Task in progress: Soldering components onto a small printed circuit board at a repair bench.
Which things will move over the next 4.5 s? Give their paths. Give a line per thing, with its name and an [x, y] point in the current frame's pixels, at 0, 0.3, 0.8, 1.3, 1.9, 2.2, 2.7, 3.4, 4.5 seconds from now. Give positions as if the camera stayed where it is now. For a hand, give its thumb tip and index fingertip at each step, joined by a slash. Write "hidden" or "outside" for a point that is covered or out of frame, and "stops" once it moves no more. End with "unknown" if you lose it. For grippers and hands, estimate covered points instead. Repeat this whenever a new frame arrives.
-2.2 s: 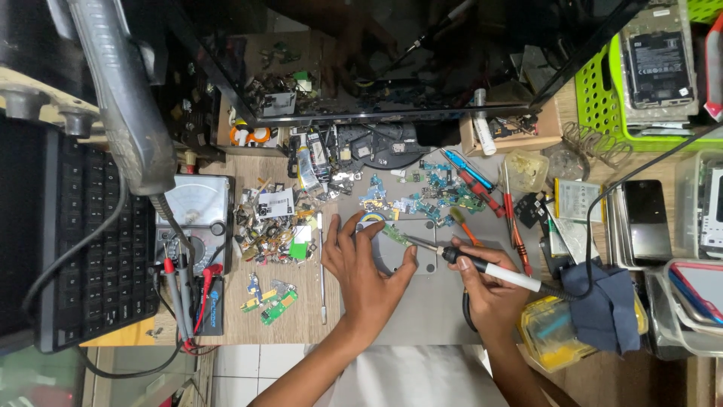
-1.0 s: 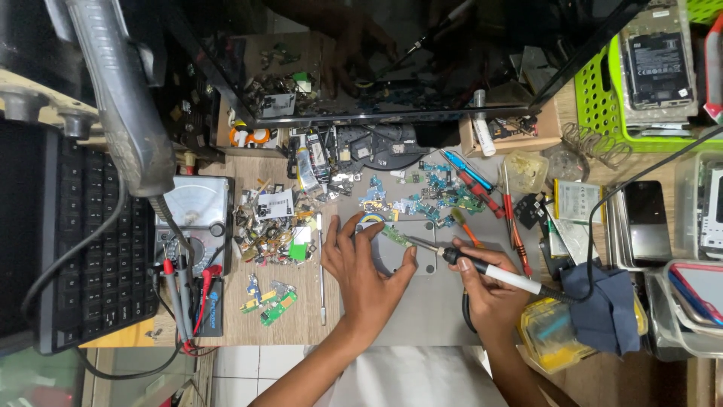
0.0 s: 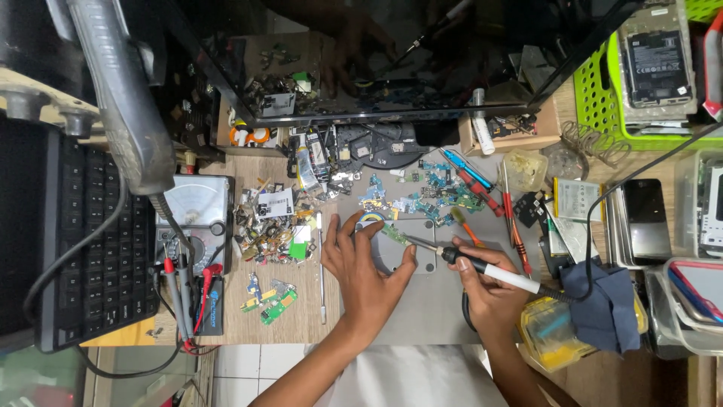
left hand: [408, 248]/[382, 229] [408, 248]/[382, 229] [408, 248]/[382, 229] [408, 248]/[382, 229] [409, 247]/[382, 230] [409, 248]/[382, 229] [412, 250]/[381, 223] [389, 264]/[385, 255] [391, 241]/[390, 247]

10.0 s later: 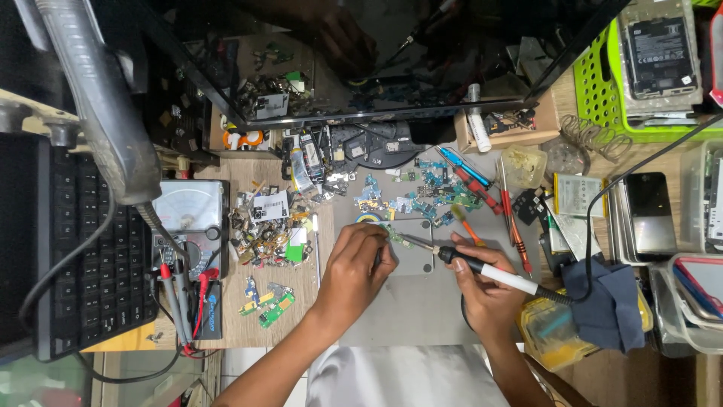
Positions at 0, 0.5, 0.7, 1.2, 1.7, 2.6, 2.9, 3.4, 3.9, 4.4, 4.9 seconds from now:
soldering iron with black and white handle: [471, 265] [474, 264] [473, 264] [474, 264] [475, 264] [556, 259] [593, 218] [575, 210] [576, 209] [517, 273] [477, 269]
right hand: [455, 262]/[459, 249] [457, 260]/[461, 247] [457, 261]/[460, 248] [457, 261]/[461, 248] [458, 261]/[461, 249] [544, 248]/[549, 241] [582, 208]/[592, 204] [561, 201]/[573, 192] [562, 203]/[576, 194] [509, 266]/[518, 254] [462, 265]/[465, 255]

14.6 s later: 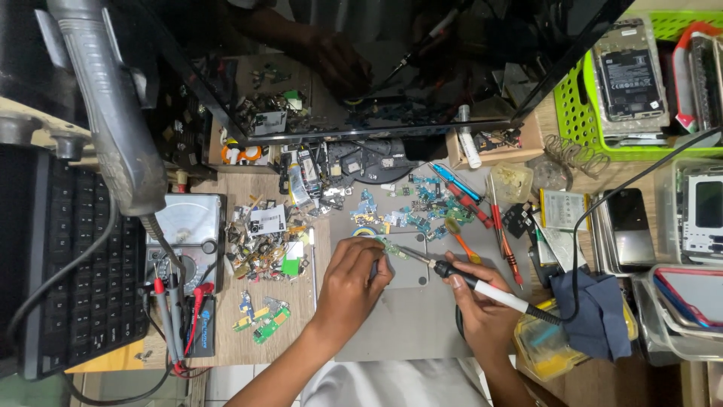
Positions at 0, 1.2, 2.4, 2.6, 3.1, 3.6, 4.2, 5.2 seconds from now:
soldering iron with black and white handle: [465, 279] [474, 280] [481, 279] [481, 276] [599, 240] [582, 217] stops
left hand: [383, 256]/[381, 259] [382, 259]/[379, 267] [372, 269]/[368, 266] [371, 268]/[367, 265] [372, 267]/[372, 261] stops
right hand: [452, 278]/[454, 265] [464, 276]/[464, 269] [474, 274]/[477, 268] [475, 271]/[475, 267] [587, 230]/[595, 225] [561, 209]/[571, 199] stops

